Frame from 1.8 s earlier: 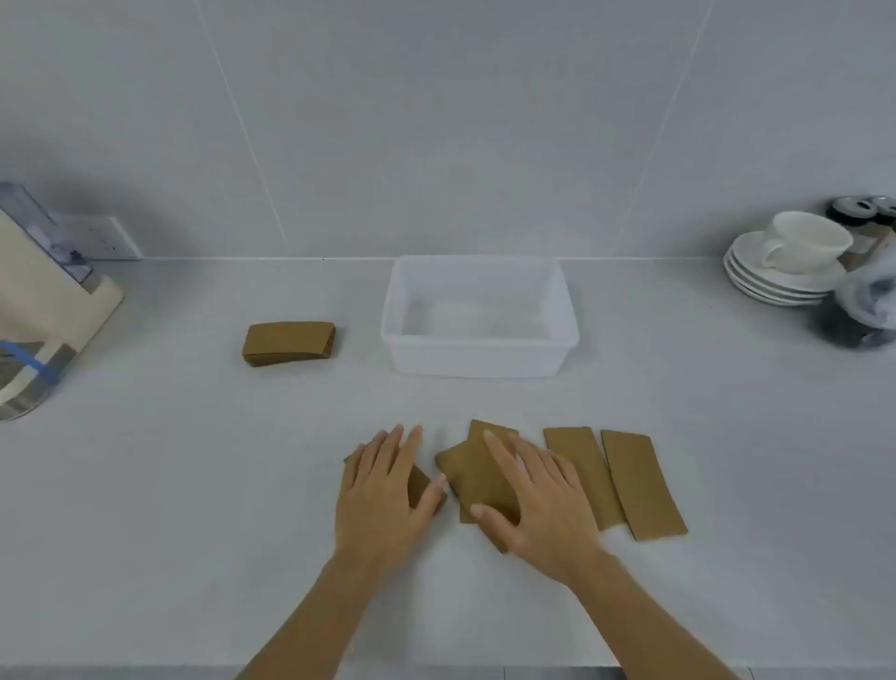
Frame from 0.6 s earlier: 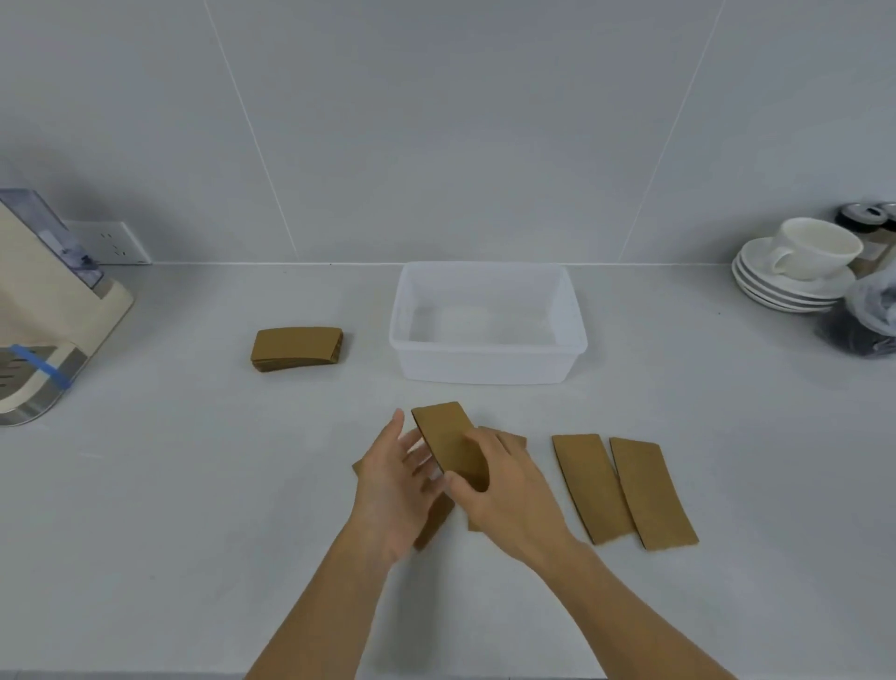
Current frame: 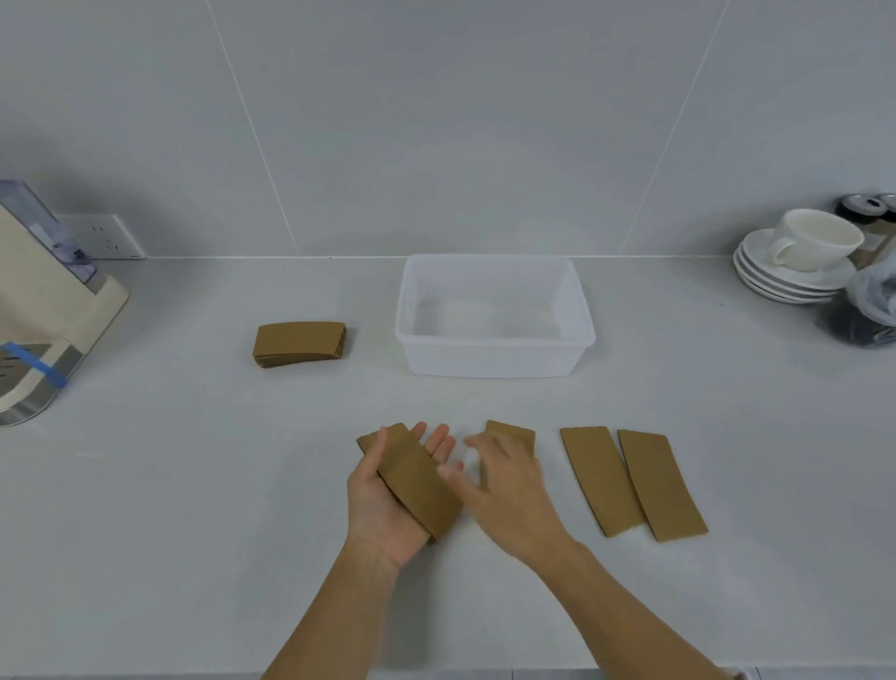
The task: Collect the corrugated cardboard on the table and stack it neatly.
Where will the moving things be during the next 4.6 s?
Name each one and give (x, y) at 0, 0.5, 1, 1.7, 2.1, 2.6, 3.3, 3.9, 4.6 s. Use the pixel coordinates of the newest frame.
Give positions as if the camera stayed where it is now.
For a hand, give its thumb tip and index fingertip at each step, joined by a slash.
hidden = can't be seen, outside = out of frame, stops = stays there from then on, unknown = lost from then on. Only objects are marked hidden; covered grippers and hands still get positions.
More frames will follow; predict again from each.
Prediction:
stack of brown cardboard sleeves: (417, 481) (394, 478) (411, 474) (435, 476) (487, 483) (529, 479) (561, 487) (565, 471) (541, 475)
brown cardboard sleeve: (508, 460) (505, 462) (486, 445) (438, 472) hidden hidden hidden hidden hidden
brown cardboard sleeve: (662, 485) (662, 485) (662, 485) (662, 485) (662, 485) (661, 479) (669, 477) (649, 435) (554, 474)
left hand: (394, 425)/(434, 424) (366, 427)/(406, 422) (392, 418)/(426, 421) (446, 427)/(468, 431) (492, 427)/(508, 437) (530, 422)/(552, 434) (564, 431)/(582, 444) (563, 411)/(580, 422) (558, 433)/(569, 431)
right hand: (443, 462)/(457, 435) (478, 472)/(524, 431) (472, 456)/(493, 414) (433, 494)/(431, 447) (520, 461)/(528, 429) (633, 485)/(682, 460) (652, 487)/(674, 470) (636, 449)/(649, 428) (545, 484)/(546, 453)

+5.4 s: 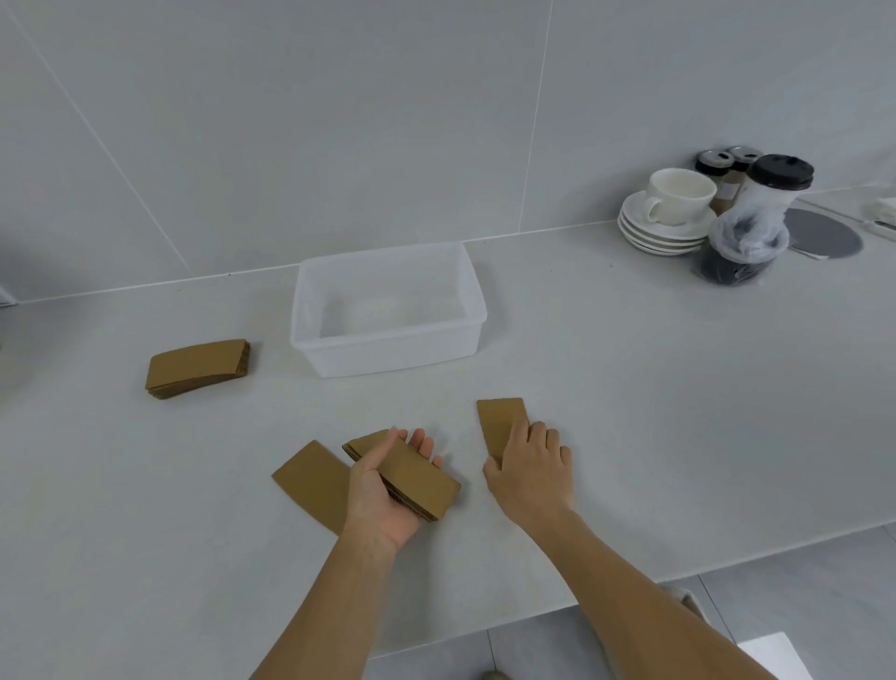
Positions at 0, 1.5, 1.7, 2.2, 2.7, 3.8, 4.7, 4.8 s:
stack of brown cardboard sleeves: (406, 474) (258, 518) (253, 516) (229, 537) (233, 537) (331, 496) (404, 511) (402, 507)
brown cardboard sleeve: (507, 436) (261, 513) hidden hidden hidden hidden hidden hidden
brown cardboard sleeve: (318, 485) (318, 485) (318, 485) (314, 485) (310, 474) (335, 495) hidden hidden
left hand: (407, 428)/(416, 430) (257, 468)/(272, 464) (247, 466)/(261, 462) (215, 492)/(232, 484) (225, 486)/(237, 488) (348, 457)/(354, 448) (432, 506)/(448, 460) (434, 499)/(445, 458)
right hand: (497, 448)/(515, 431) (254, 534)/(261, 490) (267, 495)/(274, 476) (311, 521)/(340, 476) (313, 486)/(329, 453) (330, 507)/(331, 471) (410, 458)/(404, 448) (413, 455)/(411, 448)

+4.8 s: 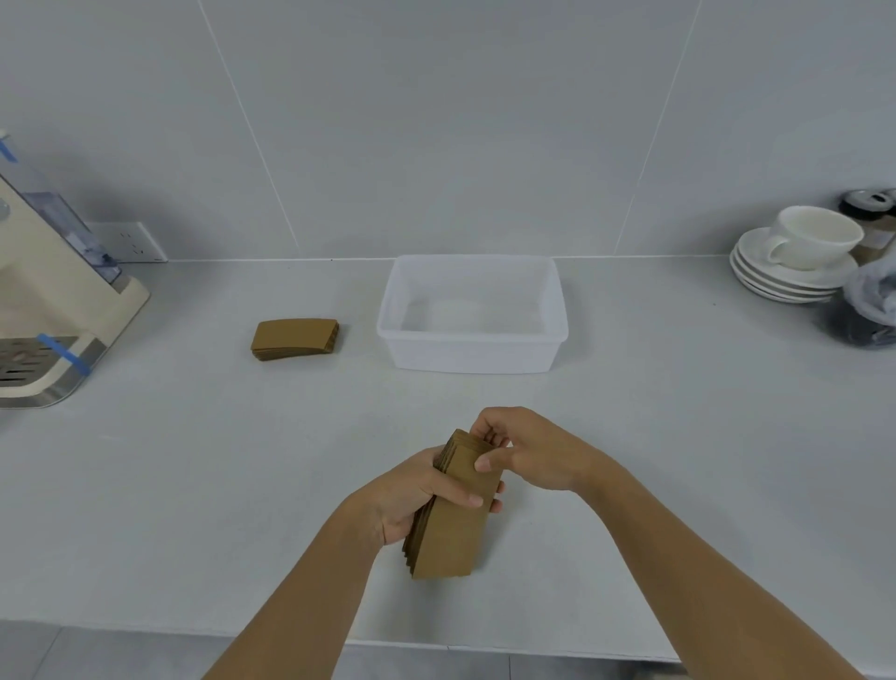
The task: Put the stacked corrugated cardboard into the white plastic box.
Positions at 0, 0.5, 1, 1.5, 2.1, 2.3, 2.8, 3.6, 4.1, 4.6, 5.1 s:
stack of brown cardboard sleeves: (454, 506) (495, 412) (491, 411) (447, 425) (352, 405) (307, 381) (276, 316) (290, 330) (288, 335) (282, 336) (281, 340)
left hand: (486, 506)/(503, 469) (454, 432)/(444, 388) (435, 424)/(460, 402) (395, 436)/(415, 421) (300, 409)/(313, 395) (261, 385)/(267, 380) (230, 309)/(234, 318) (262, 320)/(242, 333) (272, 348)/(277, 336) (276, 358)/(253, 321) (256, 324)/(261, 324)
right hand: (472, 459)/(472, 452) (535, 394)/(534, 384) (532, 403)/(526, 390) (492, 412)/(480, 392) (393, 400)/(390, 402) (350, 372)/(347, 377) (312, 309)/(319, 327) (314, 316)/(335, 329) (304, 340)/(314, 337) (302, 349)/(309, 316) (295, 322)/(305, 318)

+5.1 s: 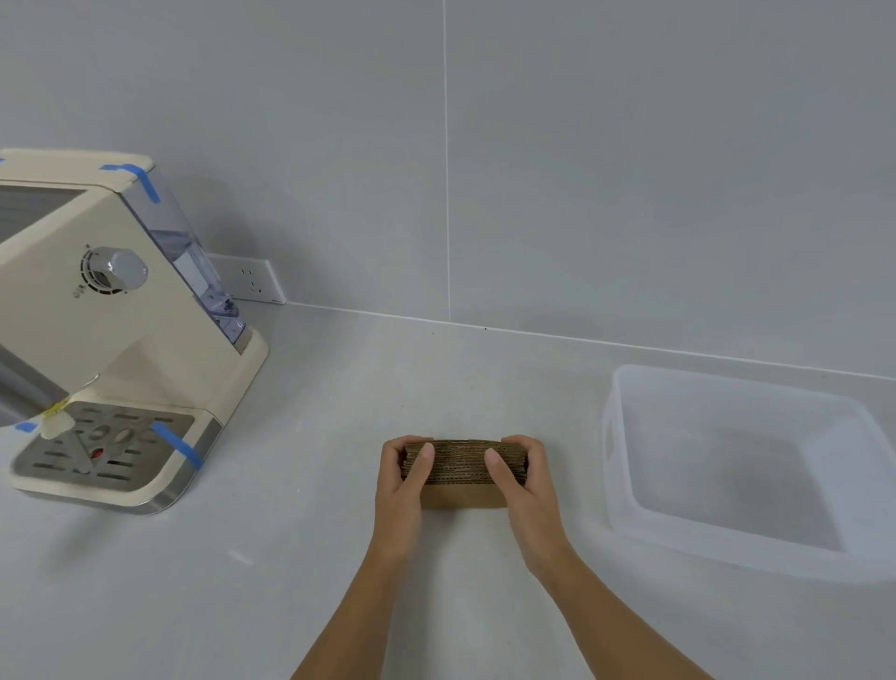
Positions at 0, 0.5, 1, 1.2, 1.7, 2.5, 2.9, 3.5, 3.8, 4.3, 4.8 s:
stack of brown cardboard sleeves: (463, 472) (470, 463) (475, 464) (473, 473) (474, 472) (474, 477) (474, 474) (518, 410) (659, 413) (777, 440) (714, 441)
left hand: (430, 445)/(434, 442) (424, 432)/(435, 424) (426, 433)/(446, 448) (429, 439)/(445, 458) (452, 449)/(450, 450) (435, 500)/(431, 461) (433, 499)/(431, 458) (462, 428)/(459, 382) (596, 421)/(595, 370) (728, 436)/(720, 401) (683, 431)/(667, 428)
right hand: (485, 450)/(492, 441) (501, 429)/(503, 422) (511, 432)/(502, 445) (507, 435)/(499, 449) (510, 434)/(501, 455) (492, 516)/(502, 444) (517, 500)/(514, 457) (571, 432)/(583, 380) (713, 438)/(733, 390) (840, 464)/(834, 428) (768, 453)/(754, 454)

